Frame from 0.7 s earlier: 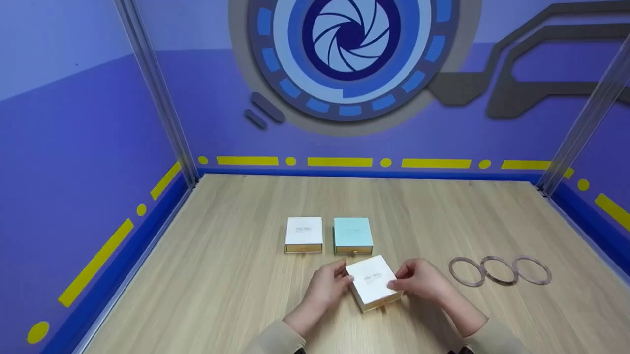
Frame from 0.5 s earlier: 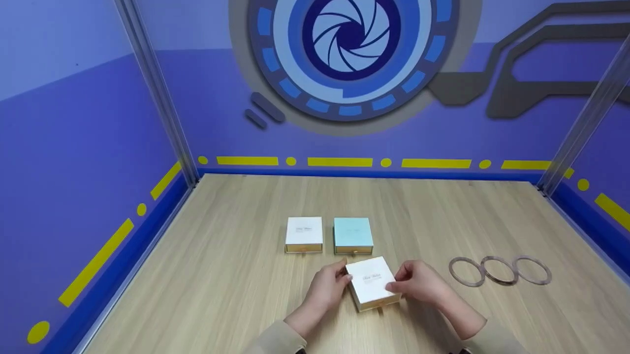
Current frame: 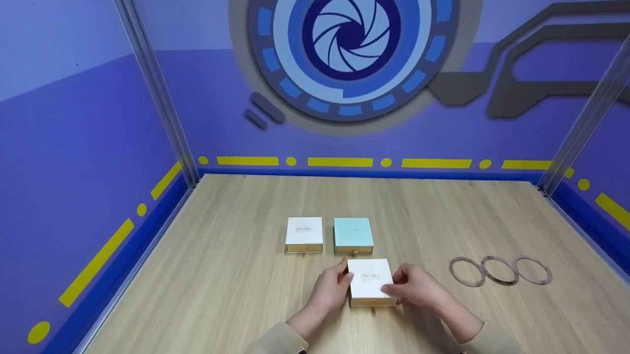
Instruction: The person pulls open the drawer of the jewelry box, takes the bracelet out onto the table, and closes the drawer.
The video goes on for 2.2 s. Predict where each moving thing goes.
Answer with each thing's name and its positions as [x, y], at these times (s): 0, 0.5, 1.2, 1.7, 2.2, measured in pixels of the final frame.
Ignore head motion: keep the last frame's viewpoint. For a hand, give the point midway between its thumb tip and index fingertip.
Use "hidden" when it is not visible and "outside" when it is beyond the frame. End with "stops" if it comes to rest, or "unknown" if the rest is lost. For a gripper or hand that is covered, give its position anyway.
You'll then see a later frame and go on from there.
white jewelry box with gold drawer: [371, 282] [371, 282] [384, 279] [406, 266] [407, 249]
left hand: [353, 268] [356, 272] [369, 269] [392, 258] [393, 243]
right hand: [390, 290] [387, 282] [400, 276] [423, 265] [424, 248]

